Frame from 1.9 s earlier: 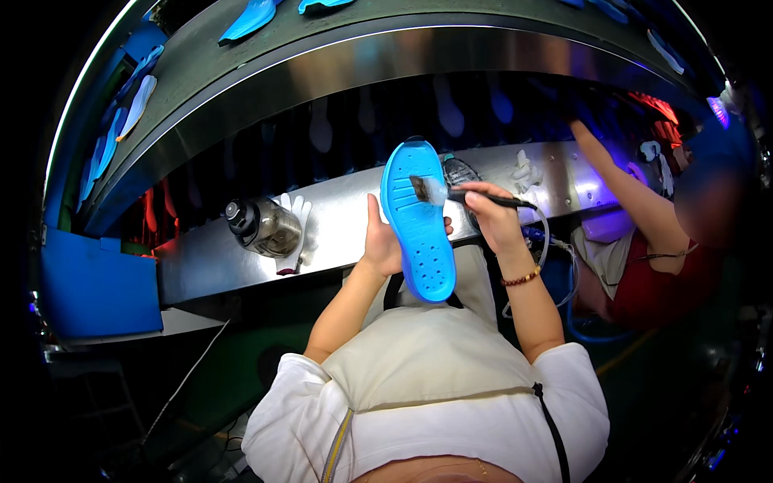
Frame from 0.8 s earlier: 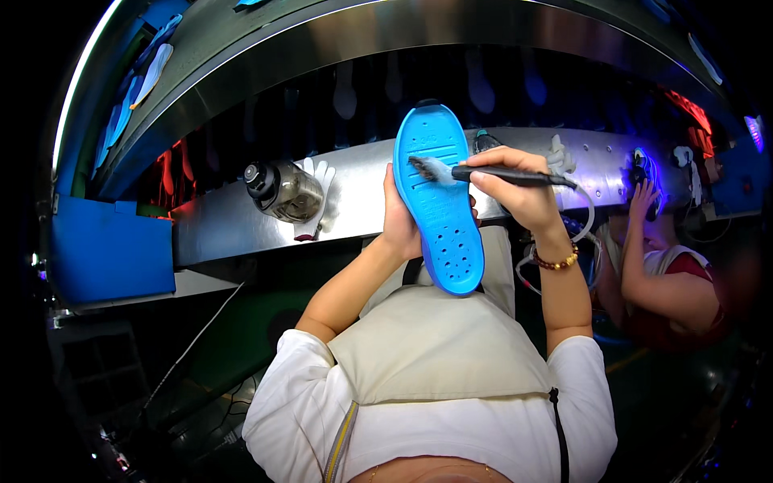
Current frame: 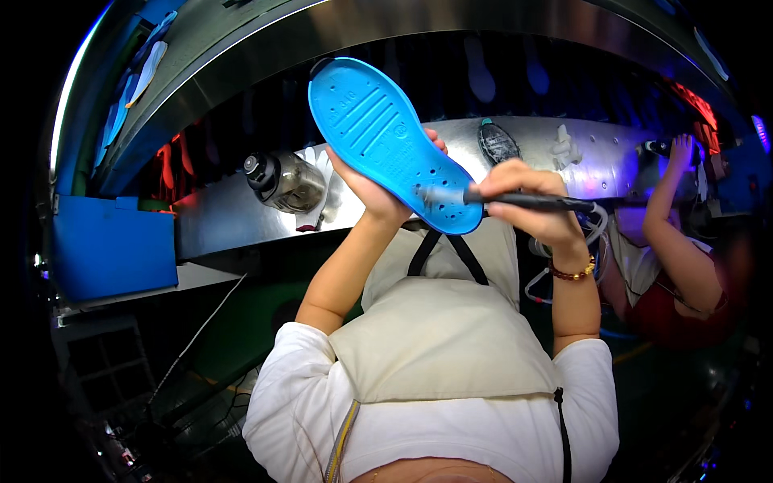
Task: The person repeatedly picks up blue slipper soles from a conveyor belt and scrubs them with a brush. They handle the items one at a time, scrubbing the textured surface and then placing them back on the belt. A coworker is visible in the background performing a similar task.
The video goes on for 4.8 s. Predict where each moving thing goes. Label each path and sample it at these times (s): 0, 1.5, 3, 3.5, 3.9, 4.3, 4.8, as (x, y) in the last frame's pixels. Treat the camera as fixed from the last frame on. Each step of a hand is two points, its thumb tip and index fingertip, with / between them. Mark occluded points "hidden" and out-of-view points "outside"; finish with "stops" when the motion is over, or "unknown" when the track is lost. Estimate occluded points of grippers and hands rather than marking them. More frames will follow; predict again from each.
black-handled brush with hose: (501, 199) (536, 245) (499, 228) (481, 205) (486, 234) (482, 246) (505, 241)
blue slipper sole: (393, 145) (458, 206) (399, 167) (429, 131) (428, 117) (440, 119) (472, 203)
left hand: (321, 150)/(409, 114) (433, 172)/(453, 194) (332, 133)/(409, 114) (367, 142)/(433, 123) (374, 130)/(433, 118) (388, 120)/(444, 116) (456, 166)/(468, 190)
right hand: (491, 215)/(484, 193) (532, 252)/(516, 243) (488, 241)/(480, 226) (489, 213)/(482, 195) (482, 244)/(472, 226) (471, 259)/(464, 245) (499, 249)/(485, 241)

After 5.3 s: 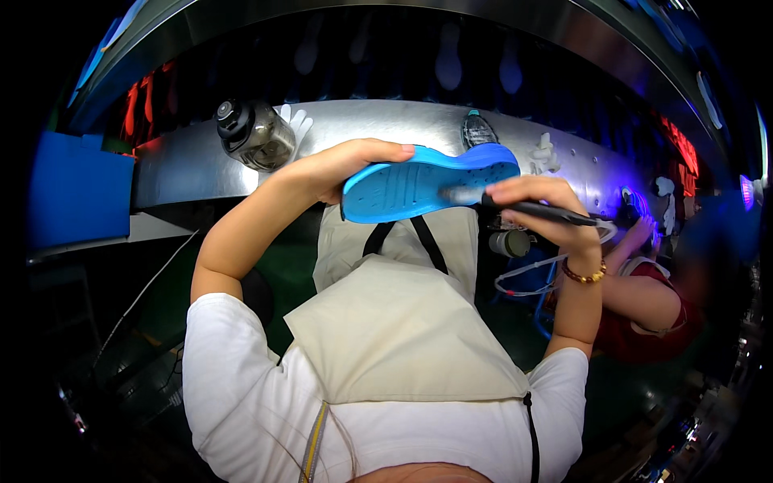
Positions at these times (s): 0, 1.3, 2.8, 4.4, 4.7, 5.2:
black-handled brush with hose: (513, 205) (475, 158) (466, 197) (539, 211) (544, 205) (548, 187)
blue slipper sole: (429, 185) (430, 159) (426, 155) outside stops
blue slipper sole: hidden hidden hidden outside outside (501, 36)
left hand: (413, 148)/(417, 166) (417, 154)/(425, 155) (394, 141)/(424, 146) outside outside (430, 77)/(451, 62)
right hand: (508, 215)/(500, 200) (470, 136)/(464, 154) (463, 192)/(462, 183) (534, 212)/(543, 199) (544, 207)/(549, 197) (552, 191)/(553, 180)

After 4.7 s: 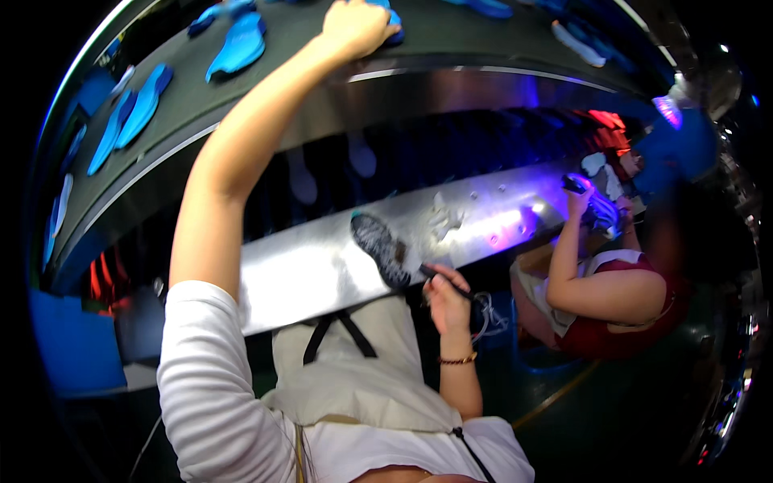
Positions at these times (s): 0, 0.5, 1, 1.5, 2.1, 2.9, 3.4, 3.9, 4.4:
black-handled brush with hose: (435, 275) (425, 261) (339, 266) (324, 346) (312, 312) (328, 317) (324, 331) (340, 343) (366, 343)
blue slipper sole: (384, 18) (276, 173) (302, 304) (273, 293) (289, 303) (240, 269) (278, 250) (320, 307) (299, 310)
left hand: (395, 28)/(372, 26) (234, 251)/(261, 215) (257, 284)/(318, 279) (235, 282)/(284, 269) (239, 283)/(299, 273) (189, 279)/(246, 240) (231, 281)/(280, 260) (280, 296)/(316, 303) (252, 291)/(292, 296)
right hand: (435, 278)/(436, 266) (430, 262)/(429, 251) (342, 268)/(338, 255) (314, 351)/(305, 339) (310, 324)/(297, 311) (328, 340)/(314, 327) (323, 342)/(311, 325) (344, 359)/(324, 353) (365, 349)/(347, 341)

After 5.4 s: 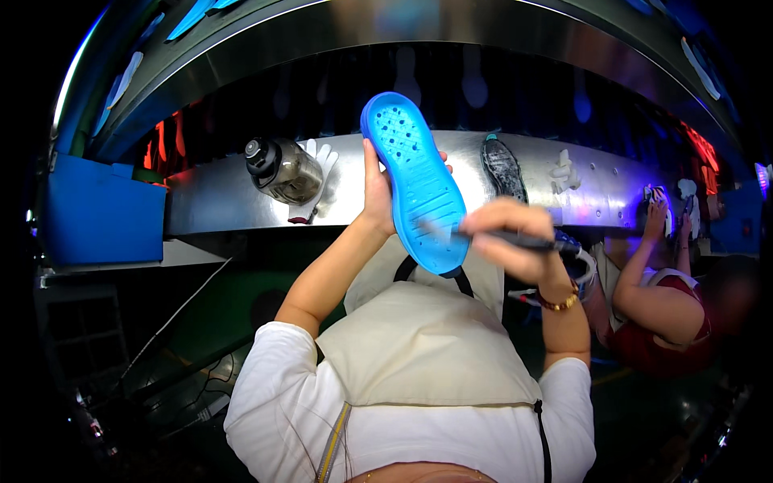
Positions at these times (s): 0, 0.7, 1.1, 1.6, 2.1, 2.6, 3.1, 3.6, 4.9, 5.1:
black-handled brush with hose: (489, 235) (491, 226) (483, 220) (497, 211) (482, 269) (498, 266) (517, 235) (531, 231) (480, 232) (551, 219)
blue slipper sole: (417, 181) (417, 141) (444, 122) (449, 120) (477, 145) (466, 215) (449, 211) (438, 194) (447, 166) (467, 83)
left hand: (365, 139)/(433, 136) (353, 107)/(429, 103) (389, 133)/(449, 127) (392, 123)/(448, 120) (415, 127)/(463, 140) (450, 185)/(457, 201) (431, 185)/(443, 197) (416, 175)/(430, 182) (415, 152)/(443, 156) (412, 68)/(463, 71)
right hand: (479, 240)/(474, 223) (491, 238)/(484, 219) (477, 238)/(473, 219) (490, 226)/(484, 207) (477, 273)/(470, 259) (495, 271)/(480, 261) (511, 246)/(500, 234) (526, 242)/(515, 222) (487, 224)/(475, 222) (579, 222)/(555, 214)

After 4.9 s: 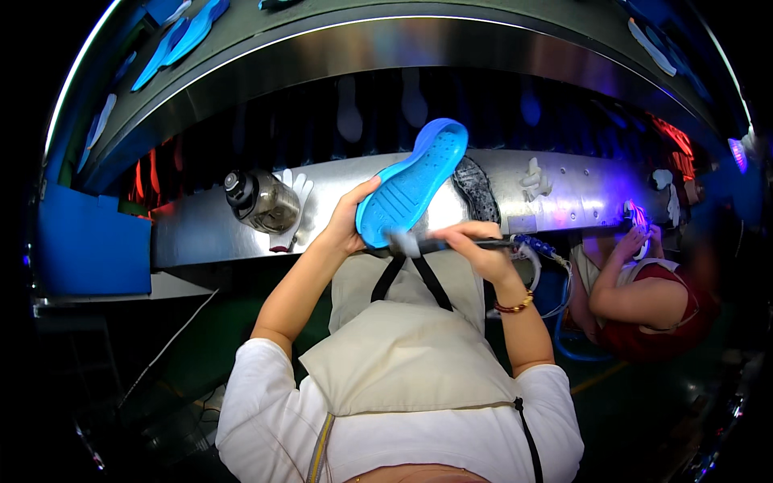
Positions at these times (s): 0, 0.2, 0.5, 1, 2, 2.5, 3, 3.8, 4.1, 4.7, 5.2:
black-handled brush with hose: (449, 244) (518, 222) (518, 224) (518, 220) (512, 224) (529, 214) (432, 217) (446, 233) (439, 246) (446, 261) (455, 283)
blue slipper sole: (413, 185) (423, 102) outside outside outside outside hidden hidden hidden hidden hidden
blue slipper sole: hidden hidden outside outside outside (439, 90) (391, 250) (393, 250) (395, 244) (358, 213) (351, 207)
left hand: (378, 173)/(407, 175) (364, 92)/(415, 90) outside outside (570, 12)/(554, 3) (371, 155)/(404, 132) (348, 227)/(413, 232) (351, 222)/(414, 226) (347, 217)/(411, 215) (304, 207)/(371, 186) (296, 198)/(371, 178)
right hand: (455, 235)/(443, 235) (547, 221)/(522, 217) (545, 222)/(525, 216) (526, 221)/(516, 210) (506, 219)/(508, 210) (532, 215)/(531, 207) (435, 217)/(429, 208) (437, 242)/(431, 231) (432, 257)/(425, 244) (439, 282)/(431, 267) (446, 290)/(437, 274)

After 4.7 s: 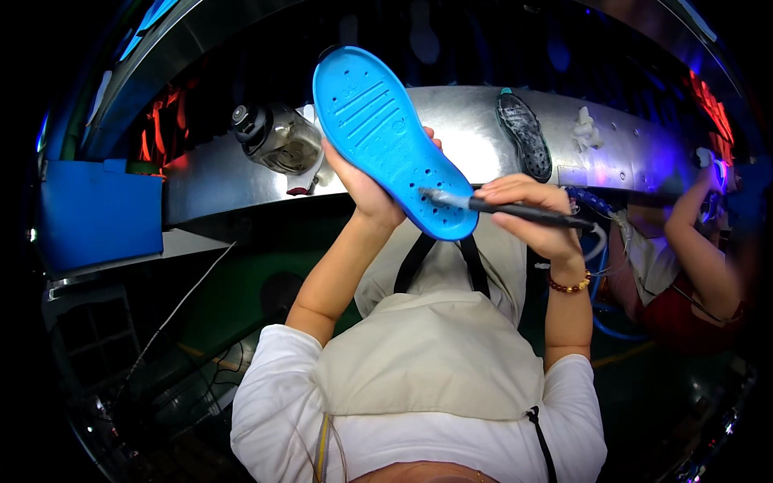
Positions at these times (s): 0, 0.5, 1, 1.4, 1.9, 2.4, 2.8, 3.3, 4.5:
black-handled brush with hose: (501, 209) (510, 238) (510, 250) (512, 250) (535, 244) (498, 207) (471, 252) (499, 251) (488, 233)
blue slipper sole: (390, 142) (382, 133) (487, 160) (479, 209) (446, 198) (421, 166) (418, 170) (400, 168) (444, 114)
left hand: (321, 139)/(406, 114) (310, 128)/(406, 102) (428, 163)/(467, 160) (445, 185)/(464, 205) (388, 171)/(427, 186) (361, 131)/(437, 128) (363, 142)/(437, 136) (332, 130)/(421, 117) (384, 130)/(432, 112)
right hand: (490, 235)/(483, 215) (497, 245)/(488, 225) (499, 255)/(489, 235) (507, 267)/(495, 256) (526, 248)/(516, 232) (494, 217)/(489, 198) (465, 245)/(463, 236) (486, 252)/(480, 234) (484, 233)/(474, 212)

